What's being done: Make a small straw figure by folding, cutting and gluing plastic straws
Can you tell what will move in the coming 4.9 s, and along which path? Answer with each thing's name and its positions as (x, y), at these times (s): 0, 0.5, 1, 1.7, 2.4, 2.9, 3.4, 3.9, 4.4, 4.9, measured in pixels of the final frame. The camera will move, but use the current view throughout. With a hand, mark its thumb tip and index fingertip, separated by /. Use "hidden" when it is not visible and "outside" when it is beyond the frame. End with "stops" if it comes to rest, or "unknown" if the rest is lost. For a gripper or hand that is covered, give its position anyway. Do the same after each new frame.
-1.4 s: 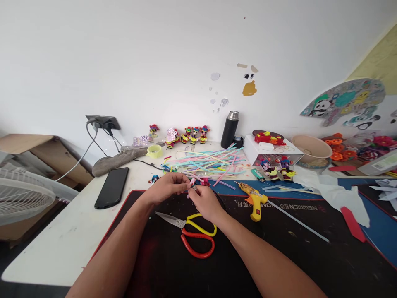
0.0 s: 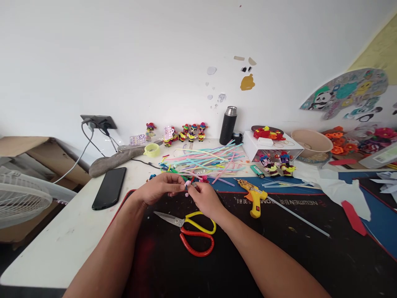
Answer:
pink lighter: (192, 185) (191, 189) (190, 189) (188, 197) (184, 210) stops
folded pink straw piece: (187, 183) (188, 183) (188, 183) (184, 174) (185, 175) (190, 179) (189, 181) (190, 181) (191, 178) (193, 179)
left hand: (187, 188)/(183, 191) (188, 187)/(184, 191) (188, 187)/(183, 190) (184, 178)/(181, 181) (185, 180)/(182, 183) (191, 186)/(186, 189) (191, 184)/(186, 188) (193, 186)/(187, 189) (193, 180)/(189, 183) (193, 180)/(190, 181)
right hand: (186, 185)/(194, 197) (184, 189)/(194, 199) (182, 191)/(192, 199) (178, 199)/(182, 200) (184, 188)/(183, 192) (189, 178)/(190, 180) (191, 180)/(190, 183) (190, 181)/(190, 185) (191, 177)/(189, 183) (192, 180)/(187, 185)

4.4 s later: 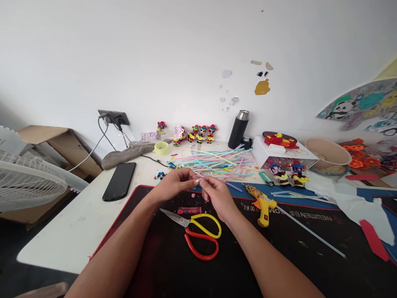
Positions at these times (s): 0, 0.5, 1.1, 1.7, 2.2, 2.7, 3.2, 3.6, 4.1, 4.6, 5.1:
red and yellow scissors: (194, 231) (194, 231) (194, 231) (194, 231) (194, 231) (194, 231) (194, 231) (194, 231) (191, 230) (191, 232) (203, 229)
folded pink straw piece: (199, 179) (201, 181) (200, 181) (198, 178) (200, 176) (201, 177) (201, 178) (199, 178) (191, 169) (189, 168) (182, 163)
left hand: (202, 181)/(197, 184) (201, 181)/(198, 182) (197, 181)/(199, 181) (195, 178)/(198, 177) (198, 179)/(202, 175) (198, 179)/(199, 179) (199, 179)/(198, 180) (196, 175)/(195, 176) (191, 169)/(189, 169) (190, 169)/(188, 169) (182, 165)/(183, 166)
right hand: (200, 178)/(197, 183) (200, 181)/(194, 185) (199, 181)/(194, 178) (200, 179)/(197, 177) (201, 179)/(200, 183) (200, 179)/(200, 184) (200, 180)/(200, 185) (196, 184)/(196, 190) (197, 244)/(192, 227) (201, 246)/(192, 228) (200, 234)/(205, 229)

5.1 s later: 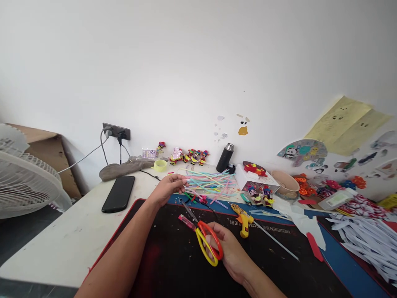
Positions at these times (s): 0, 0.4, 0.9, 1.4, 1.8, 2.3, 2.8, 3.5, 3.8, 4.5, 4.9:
red and yellow scissors: (203, 233) (210, 223) (206, 227) (208, 226) (206, 225) (206, 221) (207, 222) (206, 225) (206, 230) (209, 232) (192, 250)
folded pink straw piece: (187, 180) (195, 192) (194, 192) (189, 180) (194, 186) (198, 192) (199, 195) (198, 198) (197, 202) (194, 192) (192, 186)
left hand: (189, 181)/(186, 182) (194, 191)/(191, 191) (194, 189)/(192, 190) (191, 180)/(187, 181) (194, 185)/(192, 186) (198, 192)/(196, 194) (199, 196)/(197, 198) (198, 199)/(198, 201) (196, 204)/(196, 205) (195, 192)/(194, 194) (194, 186)/(191, 187)
right hand: (203, 234)/(203, 234) (212, 220)/(207, 218) (205, 216)/(194, 219) (212, 214)/(194, 217) (201, 213)/(192, 220) (201, 207)/(194, 214) (202, 207)/(195, 215) (200, 211)/(197, 220) (198, 220)/(196, 225) (200, 220)/(197, 229) (189, 260)/(191, 249)

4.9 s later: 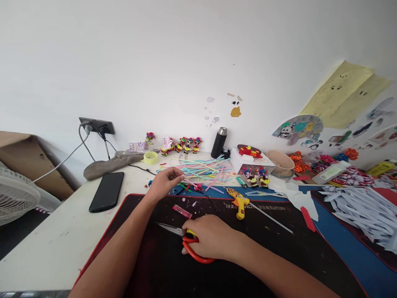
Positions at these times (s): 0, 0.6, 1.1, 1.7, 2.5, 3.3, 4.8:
left hand: (186, 176)/(183, 176) (187, 174)/(185, 176) (191, 176)/(188, 181) (191, 179)/(187, 180) (191, 179)/(189, 179) stops
right hand: (184, 250)/(187, 238) (193, 178)/(190, 184) stops

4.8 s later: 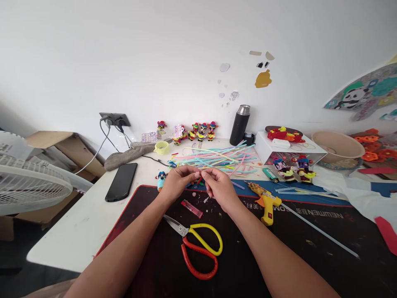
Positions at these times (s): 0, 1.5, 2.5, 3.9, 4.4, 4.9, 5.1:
folded pink straw piece: (200, 172) (195, 189) (193, 195) (193, 194) (193, 194) hidden hidden
small round pink straw piece: (194, 194) hidden (188, 193) (189, 193) (193, 188) (194, 186) (194, 185)
left hand: (203, 175)/(200, 173) (190, 192)/(193, 192) (186, 189)/(189, 184) (185, 193)/(187, 192) (189, 190)/(191, 191) (192, 194)/(194, 194) (193, 193)/(194, 194)
right hand: (201, 171)/(201, 176) (196, 189)/(196, 190) (194, 194)/(195, 195) (196, 192)/(197, 194) stops

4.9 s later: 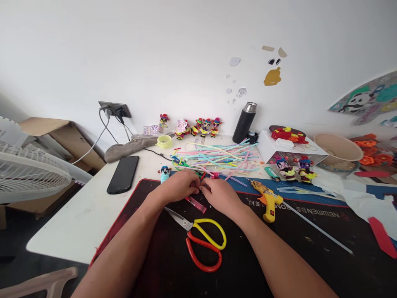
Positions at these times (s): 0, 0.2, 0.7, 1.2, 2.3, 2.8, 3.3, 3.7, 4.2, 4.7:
left hand: (196, 189)/(198, 190) (197, 189)/(198, 189) (201, 179)/(200, 178) (201, 176)/(200, 177) (198, 185)/(200, 185) (198, 192)/(202, 186) (189, 182)/(190, 182) (190, 190)/(193, 189) (191, 187)/(194, 187) (198, 177)/(196, 173)
right hand: (202, 186)/(202, 189) (201, 186)/(201, 188) (202, 181)/(200, 183) (201, 181)/(200, 185) (203, 175)/(201, 179) (202, 177)/(200, 181) (201, 180)/(200, 184) (199, 191)/(198, 191) (200, 189)/(200, 190) (202, 182)/(202, 183)

